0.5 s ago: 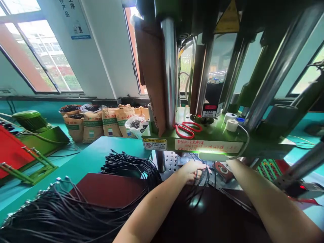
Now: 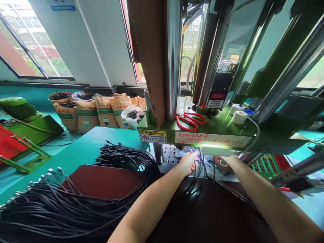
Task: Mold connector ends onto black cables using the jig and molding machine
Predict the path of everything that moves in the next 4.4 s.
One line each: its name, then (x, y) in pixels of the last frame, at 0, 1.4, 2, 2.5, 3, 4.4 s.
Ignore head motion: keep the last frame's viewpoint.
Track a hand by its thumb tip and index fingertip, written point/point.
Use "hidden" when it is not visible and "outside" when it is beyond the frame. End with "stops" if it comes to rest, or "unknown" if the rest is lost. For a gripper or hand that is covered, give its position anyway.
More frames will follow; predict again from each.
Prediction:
metal cable jig: (201, 157) (198, 153) (196, 152) (198, 155) (198, 157) (198, 159)
left hand: (200, 152)/(200, 155) (187, 151)/(185, 147) (186, 149)/(185, 150) (193, 149)/(189, 147) (189, 150)/(191, 148) (200, 154)/(197, 146)
right hand: (212, 146)/(213, 145) (215, 151)/(209, 149) (209, 150)/(205, 147) (205, 150)/(203, 149) (205, 151)/(203, 151) (199, 153)/(199, 152)

